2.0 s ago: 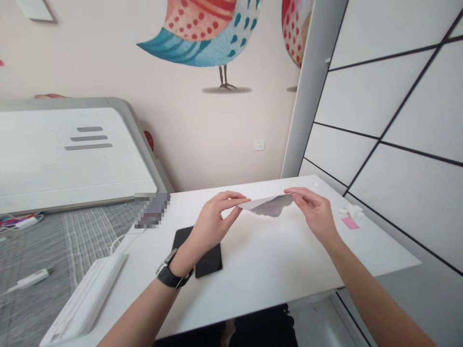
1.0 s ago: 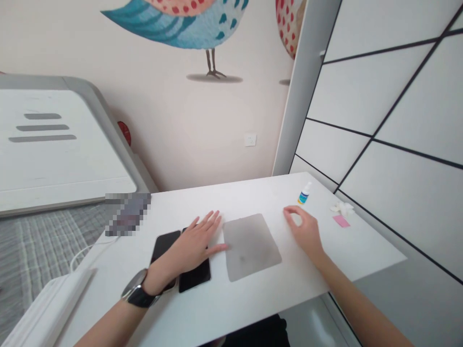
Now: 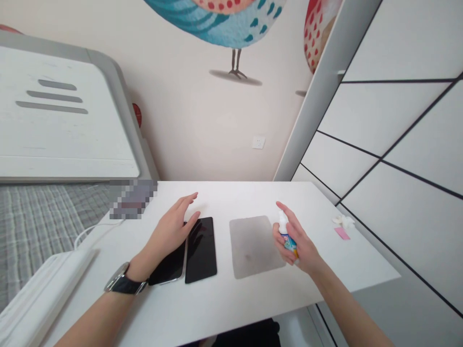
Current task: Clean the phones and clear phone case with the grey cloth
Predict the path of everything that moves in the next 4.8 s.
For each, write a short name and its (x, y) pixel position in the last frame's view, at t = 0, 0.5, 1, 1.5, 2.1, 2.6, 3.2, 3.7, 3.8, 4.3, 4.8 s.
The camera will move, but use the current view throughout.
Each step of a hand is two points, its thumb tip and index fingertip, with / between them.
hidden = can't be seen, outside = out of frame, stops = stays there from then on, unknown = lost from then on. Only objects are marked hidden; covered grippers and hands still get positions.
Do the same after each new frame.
small spray bottle with blue label: (288, 239) (284, 242) (283, 243) (306, 203) (312, 202) stops
left hand: (199, 211)/(199, 196) (200, 213)/(201, 197) (201, 214)/(203, 198) (203, 215)/(204, 200) (209, 222)/(211, 210) (210, 223)/(212, 213) (211, 224)/(213, 214) (211, 225)/(215, 216) (211, 225)/(215, 216) (211, 226)/(214, 217) (187, 221)/(196, 213)
right hand: (286, 222)/(274, 205) (272, 241)/(263, 230) (271, 240)/(263, 230) (297, 199)/(300, 193) (306, 197)/(309, 194) (283, 214)/(283, 214) (250, 236)/(254, 240) (250, 237)/(254, 239) (250, 237)/(254, 239) (262, 221)/(260, 216) (267, 218)/(267, 219)

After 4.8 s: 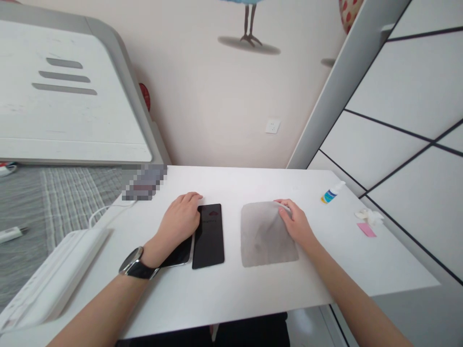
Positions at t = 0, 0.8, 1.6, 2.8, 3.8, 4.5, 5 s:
grey cleaning cloth: (268, 233) (287, 202) (218, 253) (220, 257) (227, 235) (236, 244) (222, 244)
black smartphone with dark edges: (208, 235) (222, 244) (237, 223) (240, 229) (217, 261) (213, 259) (247, 230)
left hand: (195, 207)/(204, 199) (222, 274)/(205, 243) (217, 282)/(193, 239) (216, 279)/(195, 236) (224, 280)/(198, 233) (224, 281)/(202, 233) (221, 281)/(198, 234)
right hand: (279, 208)/(279, 209) (297, 198)/(288, 192) (220, 289)/(213, 253) (219, 326)/(210, 260) (224, 278)/(226, 229) (238, 292)/(233, 243) (210, 312)/(216, 243)

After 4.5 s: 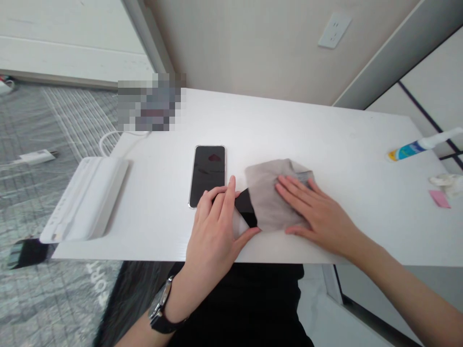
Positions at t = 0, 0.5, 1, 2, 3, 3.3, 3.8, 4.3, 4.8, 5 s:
grey cleaning cloth: (279, 194) (260, 192) (247, 197) (259, 190) (287, 188) (290, 193) (253, 223) (268, 216) (298, 180) (259, 222)
black smartphone with dark edges: (248, 205) (292, 180) (284, 182) (297, 180) (252, 204) (253, 205) (298, 192) (310, 173) (263, 215) (304, 170)
left hand: (259, 227)/(237, 177) (255, 226)/(232, 177) (253, 225)/(232, 177) (252, 223)/(236, 178) (249, 220)/(239, 194) (248, 220)/(244, 195) (243, 232)/(260, 226) (253, 232)/(263, 219) (252, 224)/(262, 211) (252, 230)/(264, 218)
right hand: (276, 240)/(271, 191) (249, 255)/(250, 190) (251, 264)/(241, 201) (250, 253)/(257, 186) (276, 222)/(284, 179) (279, 227)/(295, 184) (255, 286)/(248, 225) (259, 257)/(266, 197) (266, 234)/(287, 176) (263, 270)/(261, 198)

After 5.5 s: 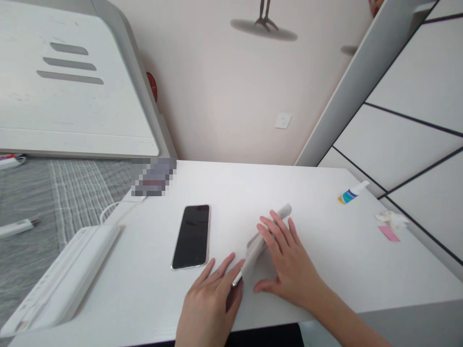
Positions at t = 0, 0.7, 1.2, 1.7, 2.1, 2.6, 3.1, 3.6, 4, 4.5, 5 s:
grey cleaning cloth: (260, 241) (259, 244) (241, 263) (236, 271) (244, 263) (250, 261) (248, 252) (226, 285) (237, 267) (225, 298) (231, 279)
black smartphone with dark edges: (239, 279) (242, 274) (273, 216) (269, 226) (261, 239) (249, 257) (236, 276) (271, 224) (273, 218) (267, 229) (267, 218)
left hand: (232, 281)/(241, 267) (231, 283)/(244, 269) (235, 283)/(244, 276) (234, 285)/(242, 288) (231, 284)/(244, 282) (224, 290)/(240, 282) (229, 283)/(241, 281) (229, 287)/(241, 284) (230, 284)/(240, 280) (228, 291)/(242, 286) (223, 284)/(231, 283)
right hand: (245, 310)/(253, 233) (255, 257)/(255, 245) (243, 322)/(236, 245) (238, 328)/(221, 264) (251, 297)/(239, 253) (266, 260)/(252, 233) (246, 258)/(240, 239) (233, 270)/(230, 255) (245, 248)/(234, 250) (226, 285)/(223, 270) (228, 270)/(225, 251)

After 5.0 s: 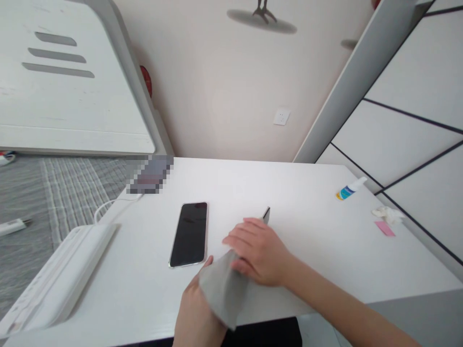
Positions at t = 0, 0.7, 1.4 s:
grey cleaning cloth: (229, 277) (220, 299) (245, 245)
black smartphone with dark edges: (265, 216) (259, 230) (228, 262)
left hand: (222, 282)/(230, 281) (228, 286)/(237, 281) (235, 270)/(239, 276)
right hand: (227, 268)/(224, 249) (223, 286)/(216, 265) (253, 235)/(246, 230)

